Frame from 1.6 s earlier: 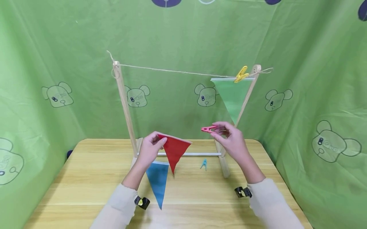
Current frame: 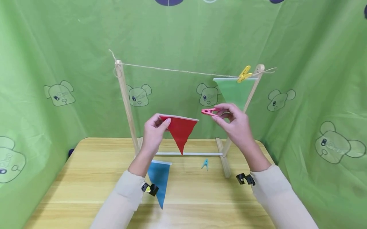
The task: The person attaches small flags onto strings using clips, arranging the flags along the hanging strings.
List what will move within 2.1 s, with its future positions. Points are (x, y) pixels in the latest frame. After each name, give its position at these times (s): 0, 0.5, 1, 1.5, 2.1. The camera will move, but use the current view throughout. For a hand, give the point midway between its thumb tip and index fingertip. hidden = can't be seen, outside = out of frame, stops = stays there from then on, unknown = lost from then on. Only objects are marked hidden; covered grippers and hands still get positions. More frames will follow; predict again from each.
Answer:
red triangular flag: (181, 130) (182, 126) (181, 123) (180, 117) (182, 113)
red clothespin: (210, 112) (209, 107) (208, 102) (208, 97) (207, 91)
left hand: (179, 119) (180, 113) (180, 109) (178, 104) (180, 99)
right hand: (222, 113) (222, 107) (222, 101) (221, 96) (220, 91)

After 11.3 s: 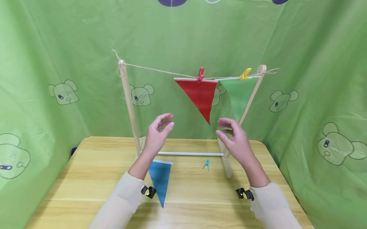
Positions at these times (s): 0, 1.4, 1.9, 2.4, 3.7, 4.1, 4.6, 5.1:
left hand: (182, 118) (176, 148) (170, 154) (167, 156) (165, 159) (164, 159) (164, 161) (164, 163)
right hand: (226, 125) (221, 155) (218, 159) (216, 163) stops

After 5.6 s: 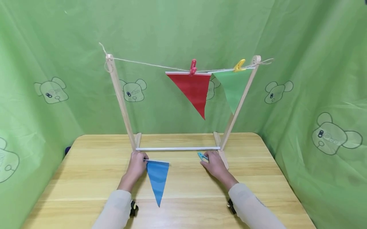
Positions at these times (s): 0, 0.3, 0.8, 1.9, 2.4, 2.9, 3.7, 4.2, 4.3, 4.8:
blue triangular flag: (158, 177) (159, 176) (162, 175) (161, 168) (159, 167) (158, 162) (159, 152) (158, 148) (158, 146) (158, 141)
turquoise clothespin: (202, 156) (202, 157) (202, 157) (201, 154) (201, 153) (204, 149) (203, 139) (201, 133) (201, 131) (197, 124)
left hand: (157, 160) (158, 160) (161, 158) (160, 153) (160, 150) (161, 146) (160, 138) (158, 134) (157, 132) (157, 126)
right hand: (211, 158) (211, 158) (211, 159) (211, 155) (211, 153) (214, 149) (213, 139) (212, 134) (212, 132) (208, 125)

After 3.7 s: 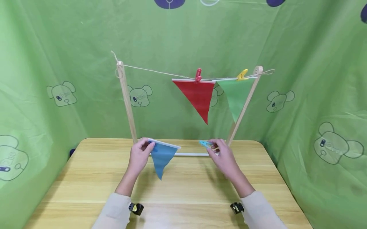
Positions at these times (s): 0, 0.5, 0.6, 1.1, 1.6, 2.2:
blue triangular flag: (162, 155) (162, 152) (162, 150) (162, 144) (163, 139) (162, 133)
turquoise clothespin: (205, 144) (204, 138) (204, 136) (200, 129) (200, 120) (196, 107)
left hand: (164, 142) (162, 138) (162, 136) (161, 130) (161, 125) (160, 120)
right hand: (216, 145) (215, 139) (214, 137) (211, 130) (212, 122) (209, 108)

